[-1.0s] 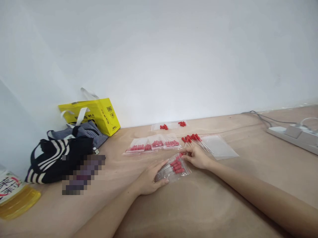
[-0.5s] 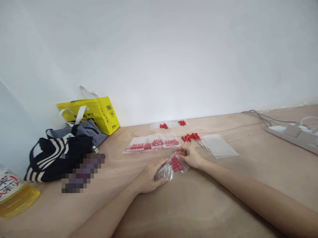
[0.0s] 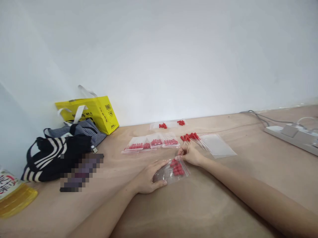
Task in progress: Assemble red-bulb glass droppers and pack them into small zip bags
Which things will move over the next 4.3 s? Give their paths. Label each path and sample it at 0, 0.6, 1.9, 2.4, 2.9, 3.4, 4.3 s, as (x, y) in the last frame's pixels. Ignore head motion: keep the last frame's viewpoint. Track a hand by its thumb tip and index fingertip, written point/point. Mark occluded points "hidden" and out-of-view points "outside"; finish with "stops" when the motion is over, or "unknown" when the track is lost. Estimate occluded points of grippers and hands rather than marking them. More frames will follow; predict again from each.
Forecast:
clear zip bag of red-bulb droppers: (173, 171) (170, 174) (163, 162) stops
left hand: (166, 183)/(169, 162) (165, 177)/(172, 166) (158, 171)/(159, 174) (152, 176)/(156, 175) (151, 175)/(155, 175) (162, 171)/(166, 170) (156, 169)/(160, 169)
right hand: (175, 160)/(179, 158) (176, 167)/(181, 165) (175, 173)/(176, 170) (177, 167)/(176, 168) (177, 168)/(179, 170) (172, 168)/(175, 169) (171, 168)/(172, 169)

